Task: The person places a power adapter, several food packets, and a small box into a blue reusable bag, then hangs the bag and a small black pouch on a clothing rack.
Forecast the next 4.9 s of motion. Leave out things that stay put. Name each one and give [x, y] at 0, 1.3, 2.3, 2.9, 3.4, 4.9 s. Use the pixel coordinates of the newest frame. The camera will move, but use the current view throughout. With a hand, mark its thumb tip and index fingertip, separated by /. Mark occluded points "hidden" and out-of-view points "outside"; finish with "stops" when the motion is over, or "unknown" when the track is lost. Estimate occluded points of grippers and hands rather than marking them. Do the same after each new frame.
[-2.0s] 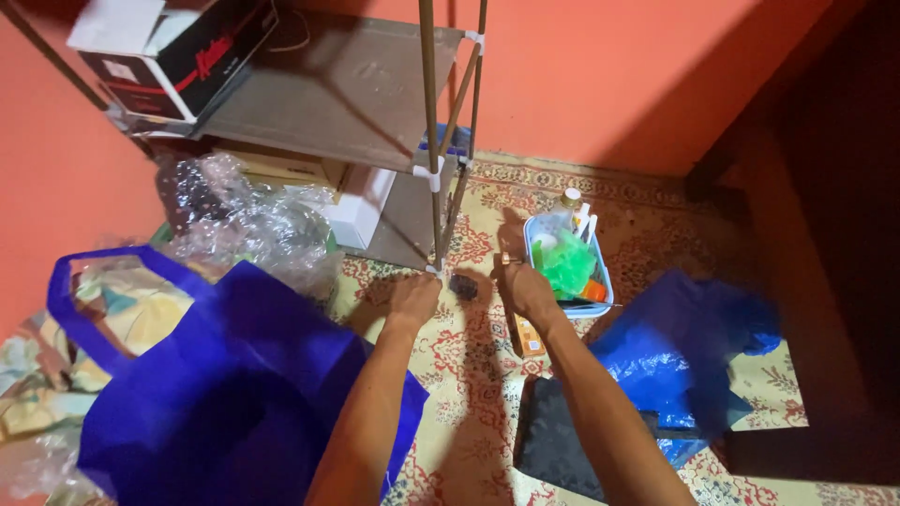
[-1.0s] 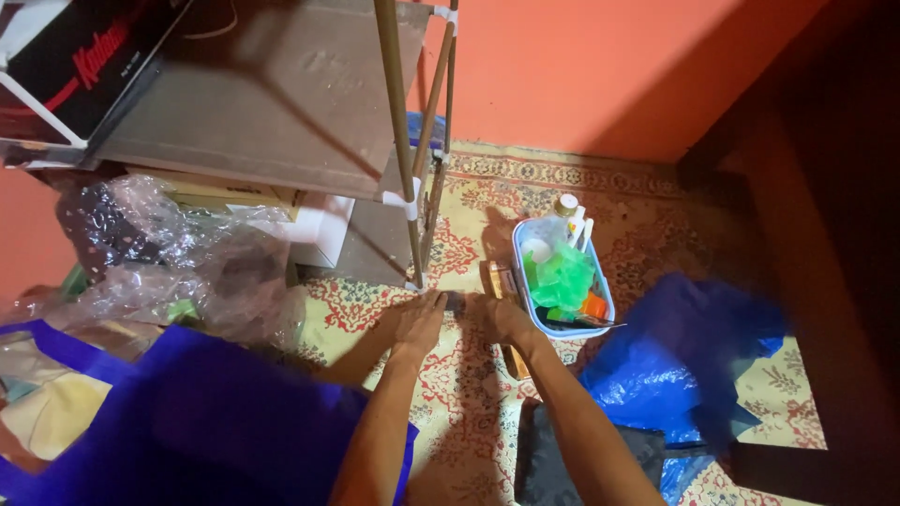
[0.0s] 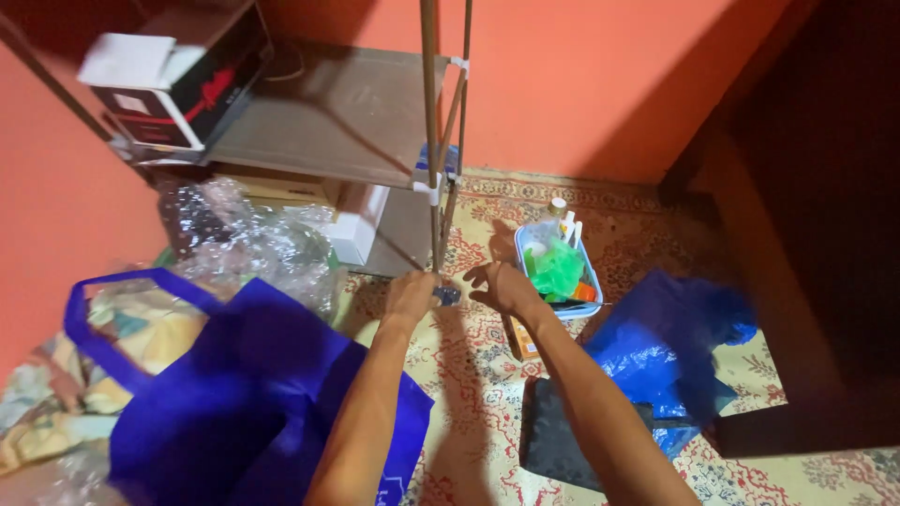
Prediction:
small black power adapter: [446, 294] [202, 423] hidden hidden hidden hidden
yellow and white toothpaste box: [520, 329] [520, 329] [520, 329] [520, 329] [520, 329] [445, 324]
left hand: [436, 299]/[431, 292] [204, 404]/[190, 394] [385, 309]/[376, 312] [492, 315]/[491, 313] [516, 356]/[509, 342] [462, 380]/[458, 348]
right hand: [472, 294]/[466, 281] [216, 395]/[206, 396] [459, 292]/[464, 291] [572, 343]/[565, 341] [562, 380]/[558, 367] [480, 360]/[466, 333]

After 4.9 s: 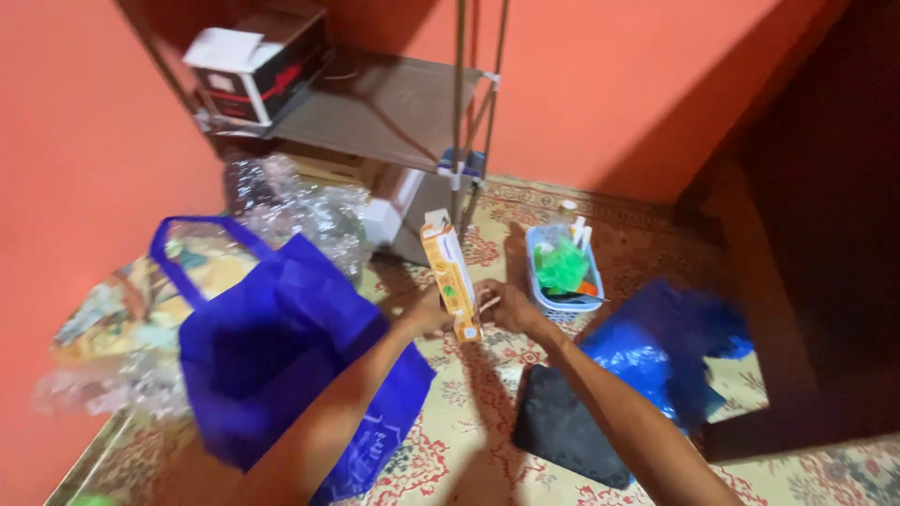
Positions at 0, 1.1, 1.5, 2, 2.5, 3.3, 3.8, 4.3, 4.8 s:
yellow and white toothpaste box: [451, 278] [228, 304] [237, 315] [262, 325] [262, 325] [262, 325] hidden hidden hidden
blue reusable tote bag: [288, 358] [288, 358] [315, 391] [314, 392] [314, 385] [365, 329] [420, 282] [412, 274] [413, 272]
left hand: [460, 325]/[461, 301] [232, 323]/[206, 305] [236, 338]/[215, 321] [225, 377]/[198, 354] [187, 403]/[169, 376] [193, 354]/[196, 341] [269, 286]/[277, 280] [306, 267]/[303, 246] [316, 261]/[316, 247]
right hand: [478, 316]/[469, 292] [260, 320]/[232, 299] [280, 299]/[259, 284] [303, 308]/[270, 289] [351, 254]/[341, 254] [471, 208]/[463, 197] [547, 182]/[545, 174] [500, 212]/[494, 180] [471, 230]/[476, 190]

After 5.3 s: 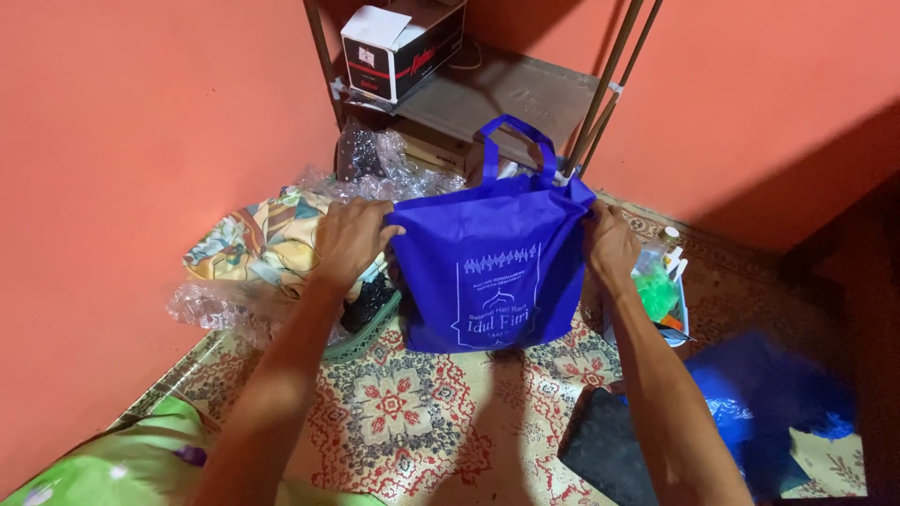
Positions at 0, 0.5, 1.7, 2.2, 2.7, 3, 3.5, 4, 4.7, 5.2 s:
blue reusable tote bag: [489, 267] [495, 276] [497, 281] [490, 276] [491, 276] [493, 279] [508, 257] outside hidden hidden
left hand: [399, 229]/[392, 216] [460, 235]/[447, 234] [500, 188]/[476, 114] [472, 183]/[453, 159] [498, 193]/[491, 198] [505, 167]/[502, 166] [518, 113]/[526, 103] unknown
right hand: [584, 216]/[588, 209] [548, 223]/[557, 242] [525, 218]/[532, 225] [539, 184]/[533, 187] [524, 190]/[529, 179] [554, 183]/[549, 169] [579, 142]/[586, 134] unknown

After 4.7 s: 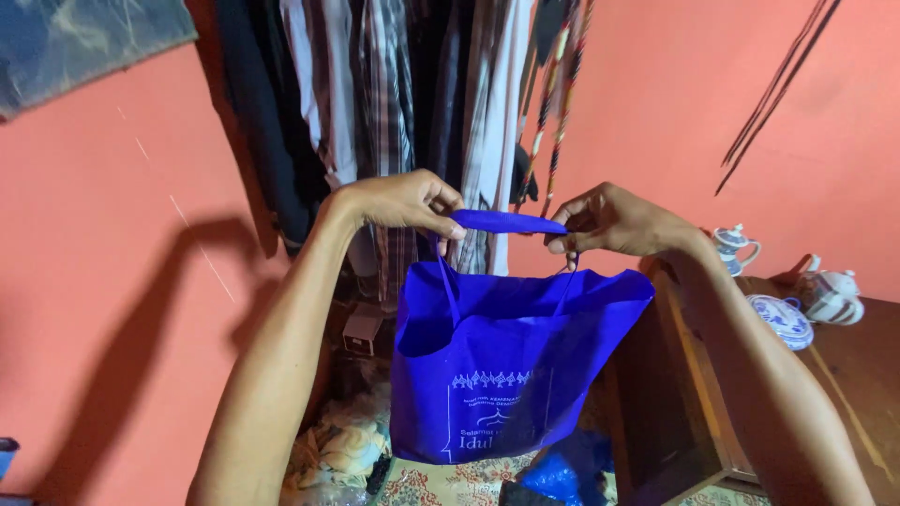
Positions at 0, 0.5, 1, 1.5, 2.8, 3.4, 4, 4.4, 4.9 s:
blue reusable tote bag: [499, 365] [505, 339] [534, 333] [531, 323] [519, 174] [505, 181] [498, 186] stops
string of prayer beads with tassel: [558, 112] [558, 112] [558, 112] [558, 112] hidden hidden [542, 63] [563, 80] [595, 175]
left hand: [464, 238]/[468, 237] [480, 160]/[490, 154] [502, 108]/[511, 98] outside/[504, 17] outside outside [509, 37]/outside [527, 62]/[561, 72] [520, 235]/[559, 269]
right hand: [552, 253]/[552, 250] [579, 166]/[580, 177] [632, 87]/[627, 101] outside/[656, 17] outside outside [518, 91]/[512, 81] [542, 91]/[537, 112] [575, 182]/[572, 182]

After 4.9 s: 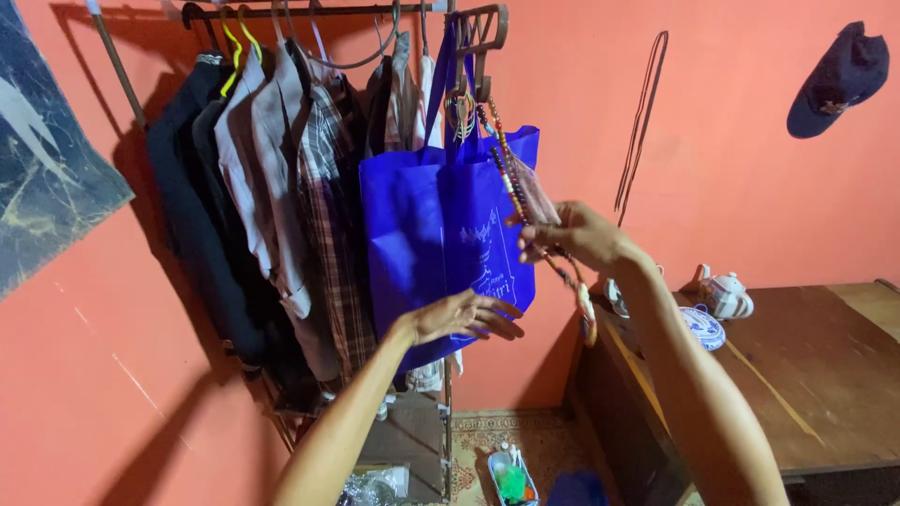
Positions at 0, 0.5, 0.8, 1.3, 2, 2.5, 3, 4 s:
string of prayer beads with tassel: [534, 225] [495, 234] [681, 499] stops
left hand: [483, 289]/[523, 313] [456, 303]/[484, 295] [467, 352]/[481, 343] [446, 425]/[432, 424] [466, 481]/[467, 479] [477, 503]/[479, 497] outside outside
right hand: [521, 234]/[518, 235] [514, 270]/[508, 267] [538, 281]/[529, 277] [588, 345]/[568, 334] [558, 445]/[551, 437] [543, 478]/[541, 472] outside outside

